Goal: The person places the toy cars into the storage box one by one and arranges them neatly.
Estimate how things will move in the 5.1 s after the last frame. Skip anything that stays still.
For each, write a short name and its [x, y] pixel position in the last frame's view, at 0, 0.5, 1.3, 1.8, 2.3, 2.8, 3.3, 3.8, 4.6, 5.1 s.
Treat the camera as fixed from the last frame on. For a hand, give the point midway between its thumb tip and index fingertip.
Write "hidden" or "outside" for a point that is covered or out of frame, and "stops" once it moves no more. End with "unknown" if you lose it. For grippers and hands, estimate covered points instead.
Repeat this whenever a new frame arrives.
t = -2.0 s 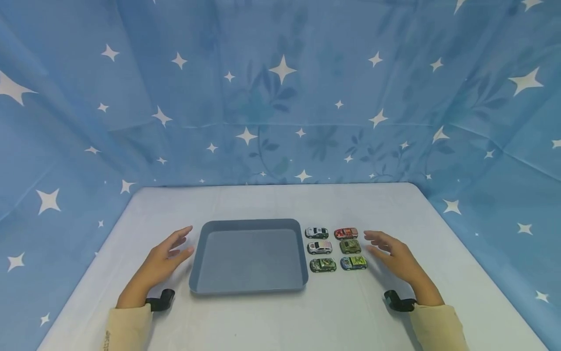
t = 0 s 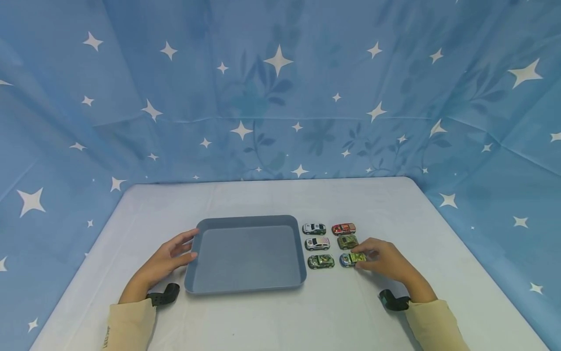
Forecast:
lime green and silver toy car: [352, 258] [353, 259] [345, 256] [337, 254] [325, 250] [312, 248] [304, 247] [298, 244] [284, 240] [272, 236]
right hand: [358, 262] [359, 262] [350, 258] [343, 256] [330, 253] [316, 251] [309, 249] [302, 246] [289, 243] [277, 238]

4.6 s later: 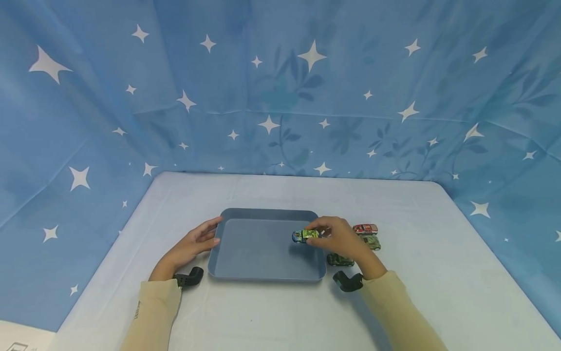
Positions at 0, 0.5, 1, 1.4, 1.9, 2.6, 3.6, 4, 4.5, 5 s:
lime green and silver toy car: [306, 235] [294, 231] [283, 227] [272, 228] [266, 227] [255, 226] [243, 226] [241, 227] [237, 226] [235, 226]
right hand: [311, 238] [299, 233] [288, 229] [276, 230] [268, 228] [258, 227] [247, 227] [244, 228] [241, 227] [239, 226]

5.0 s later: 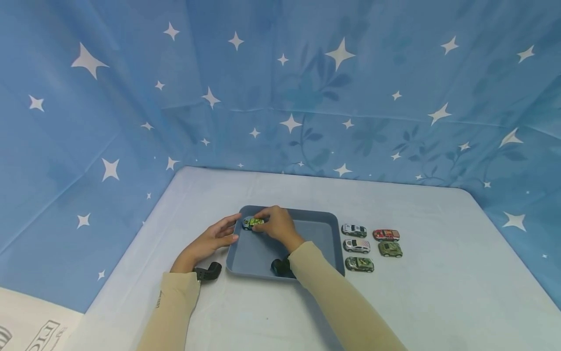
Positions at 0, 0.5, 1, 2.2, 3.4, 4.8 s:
right hand: [257, 224] [258, 223] [267, 222] [282, 223] [301, 222] [345, 228]

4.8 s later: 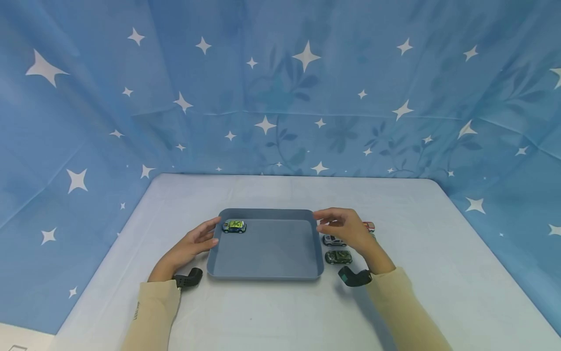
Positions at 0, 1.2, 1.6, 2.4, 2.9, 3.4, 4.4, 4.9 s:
olive green toy car: [365, 241] [365, 241] [365, 241] [365, 241] [366, 239] [364, 239] [352, 235] [342, 235]
right hand: [321, 223] [351, 225] [360, 227] [369, 235] [371, 240] [370, 242] [356, 236] [346, 237]

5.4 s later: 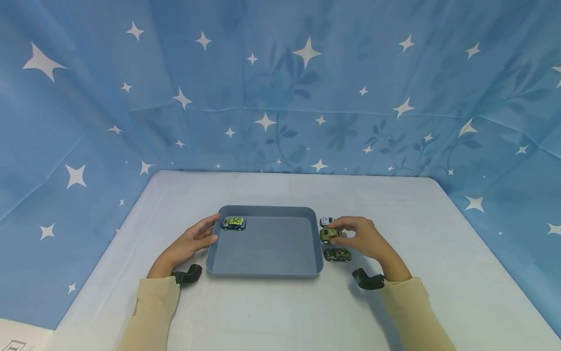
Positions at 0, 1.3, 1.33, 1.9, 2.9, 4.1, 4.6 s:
olive green toy car: [330, 235] [299, 235] [299, 235] [289, 235] [269, 228] [250, 226] [242, 229]
right hand: [334, 236] [303, 236] [302, 236] [291, 236] [272, 229] [252, 227] [243, 230]

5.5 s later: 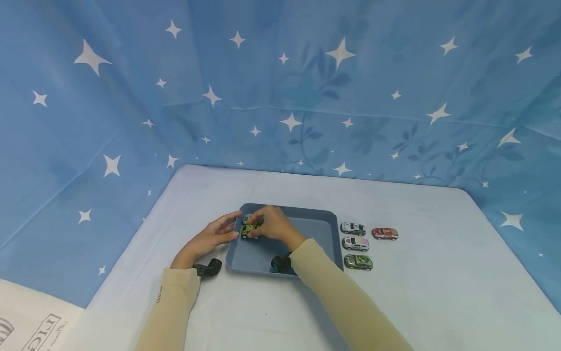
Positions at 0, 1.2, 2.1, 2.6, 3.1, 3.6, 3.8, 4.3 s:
right hand: [251, 232] [255, 227] [281, 219] [293, 220] [310, 219] [329, 219] [337, 219] [352, 219]

